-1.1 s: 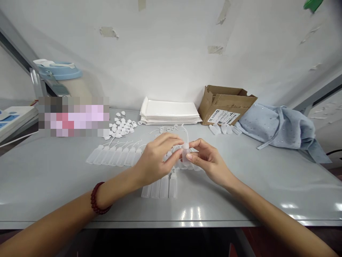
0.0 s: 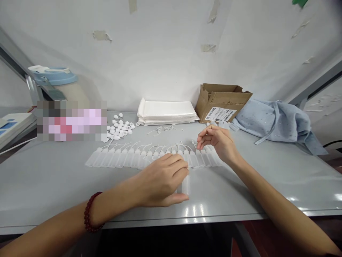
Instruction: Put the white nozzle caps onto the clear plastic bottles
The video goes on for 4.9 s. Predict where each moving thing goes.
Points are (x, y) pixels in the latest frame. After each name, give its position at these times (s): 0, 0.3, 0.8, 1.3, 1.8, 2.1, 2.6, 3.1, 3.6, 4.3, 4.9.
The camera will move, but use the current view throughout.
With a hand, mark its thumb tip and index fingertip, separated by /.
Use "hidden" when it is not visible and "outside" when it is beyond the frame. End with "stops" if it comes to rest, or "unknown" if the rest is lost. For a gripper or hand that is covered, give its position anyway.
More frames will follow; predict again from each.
clear plastic bottle: hidden hidden hidden hidden hidden hidden (211, 128) (210, 128) (199, 132) (184, 148) (185, 148)
white nozzle cap: hidden hidden hidden hidden hidden hidden hidden hidden (164, 127) (178, 140) (181, 140)
left hand: (190, 194)/(187, 176) (186, 198)/(177, 182) (187, 196)/(176, 182) (156, 133)/(149, 144) (167, 135)/(159, 142) (168, 136)/(159, 143) (169, 139)/(163, 137) (168, 137)/(163, 135) (164, 129)/(166, 129) (175, 141)/(180, 142) (178, 145)/(183, 145)
right hand: (206, 131)/(202, 137) (205, 131)/(200, 138) (206, 129)/(202, 136) (213, 126)/(210, 124) (212, 129)/(206, 126) (212, 129)/(208, 124) (213, 130)/(207, 126) (210, 129)/(202, 125) (199, 134)/(196, 128) (185, 154)/(182, 144) (185, 153)/(182, 141)

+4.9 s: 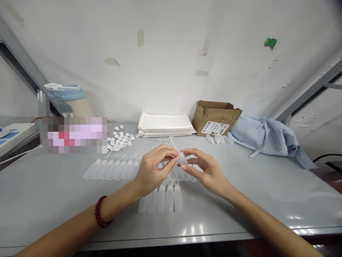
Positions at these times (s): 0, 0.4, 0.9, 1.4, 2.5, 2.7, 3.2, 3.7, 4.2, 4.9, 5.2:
clear plastic bottle: (183, 161) (183, 159) (183, 162) (183, 162) (189, 185) (189, 189) (186, 196) stops
white nozzle cap: (179, 153) (178, 154) (179, 157) (182, 158) (187, 171) (187, 173) hidden hidden hidden (183, 186) (183, 186)
left hand: (176, 159)/(181, 158) (179, 160)/(179, 160) (181, 159)/(181, 158) (181, 160)/(185, 161) (190, 196)/(195, 178) (190, 200)/(192, 184) (190, 208)/(188, 190) (190, 208)/(189, 195) (187, 189)/(184, 179) (162, 144)/(160, 148) (166, 144)/(163, 151)
right hand: (183, 166)/(180, 154) (184, 164)/(184, 157) (179, 169)/(184, 156) (180, 169)/(181, 156) (187, 155)/(191, 168) (187, 158)/(188, 165) (189, 156)/(189, 159) (193, 151)/(193, 155) (200, 143)/(200, 147) (211, 142)/(206, 138) (209, 142)/(206, 139)

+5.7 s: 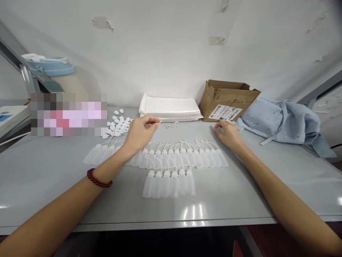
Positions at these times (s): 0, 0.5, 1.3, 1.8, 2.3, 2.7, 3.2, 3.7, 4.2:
clear plastic bottle: (216, 129) (211, 126) (198, 141) (199, 141) (194, 145) (191, 148) (192, 153) (196, 154) (198, 156)
white nozzle cap: (159, 122) (168, 127) (182, 140) (185, 140) (185, 143) (187, 144) (189, 146) (193, 144) (195, 145)
left hand: (160, 124)/(161, 123) (169, 128)/(167, 124) (187, 144)/(185, 143) (187, 143)/(184, 140) (187, 144)/(183, 142) (187, 143)/(190, 143) (191, 147)/(190, 143) (189, 152)/(199, 148) (198, 167)/(206, 147)
right hand: (216, 130)/(213, 129) (210, 127)/(213, 123) (193, 145)/(190, 133) (195, 145)/(199, 139) (192, 148)/(201, 146) (188, 153)/(192, 138) (188, 158)/(190, 141) (193, 155)/(197, 146) (197, 150)/(199, 149)

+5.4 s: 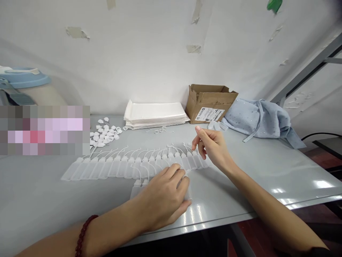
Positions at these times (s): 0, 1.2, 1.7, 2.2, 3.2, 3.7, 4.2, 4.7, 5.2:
clear plastic bottle: hidden (210, 128) (211, 128) (190, 134) (175, 153) (174, 163) (174, 162) (177, 165) (197, 188)
white nozzle cap: hidden hidden (150, 133) (155, 143) (166, 154) (171, 152) (174, 149) (175, 151) (195, 171)
left hand: (191, 201)/(187, 186) (156, 133)/(157, 134) (151, 134)/(152, 138) (148, 147)/(155, 147) (161, 156)/(165, 158) (164, 161)/(174, 152) (172, 171)/(180, 150) (175, 173)/(180, 155) (199, 199)/(202, 182)
right hand: (196, 126)/(196, 149) (207, 130)/(204, 125) (210, 129)/(206, 129) (190, 135)/(192, 132) (172, 153)/(185, 153) (170, 158)/(171, 154) (172, 156)/(168, 150) (177, 152)/(174, 156) (220, 113)/(216, 122)

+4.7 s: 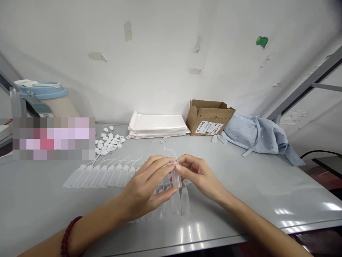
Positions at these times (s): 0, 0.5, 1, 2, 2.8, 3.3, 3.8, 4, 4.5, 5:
clear plastic bottle: (176, 177) (196, 202) (194, 206) (192, 203) stops
white nozzle cap: (175, 163) (194, 185) (191, 190) stops
clear plastic bottle: hidden hidden hidden (212, 140) (212, 143) (178, 156) (174, 166) (174, 166) (171, 174) (173, 172)
white nozzle cap: hidden hidden hidden hidden (147, 155) (160, 160) (164, 163) (166, 163) (171, 166) (173, 161)
left hand: (174, 186)/(179, 168) (198, 215)/(201, 197) (196, 214)/(194, 200) (163, 141)/(166, 143) (147, 157)/(150, 155) (154, 163)/(158, 162) (157, 166)/(161, 165) (158, 168)/(163, 167) (163, 173)/(171, 171) (165, 176)/(171, 163)
right hand: (177, 165)/(174, 169) (218, 129)/(214, 137) (210, 133)/(209, 139) (211, 142)/(209, 137) (210, 144)/(208, 145) (180, 159)/(184, 149) (174, 170)/(175, 164) (175, 170)/(176, 164) (169, 180)/(168, 164) (172, 175)/(172, 164)

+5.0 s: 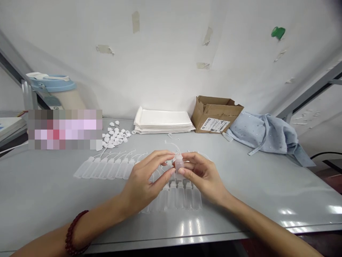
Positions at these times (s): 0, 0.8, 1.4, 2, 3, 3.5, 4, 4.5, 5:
clear plastic bottle: (179, 166) (181, 171) (182, 174) (186, 177) (210, 204) (206, 196) stops
white nozzle cap: (178, 156) (180, 159) (180, 160) (183, 164) hidden hidden (202, 183) (202, 183) hidden
clear plastic bottle: hidden hidden hidden hidden hidden (226, 136) (221, 136) (216, 134) (183, 161)
white nozzle cap: hidden hidden hidden hidden hidden hidden hidden (187, 132) (169, 152)
left hand: (172, 170)/(178, 157) (182, 186)/(182, 158) (176, 181)/(186, 164) (181, 183)/(189, 170) (212, 212)/(210, 196) (209, 187)/(201, 179) (170, 136)/(172, 138) (187, 133)/(189, 130) (167, 149)/(169, 149)
right hand: (180, 169)/(178, 158) (182, 171)/(181, 164) (184, 171)/(178, 166) (190, 179)/(178, 172) (212, 142)/(207, 141) (223, 137)/(219, 131) (218, 138)/(218, 136) (216, 137)/(215, 129) (186, 166)/(181, 154)

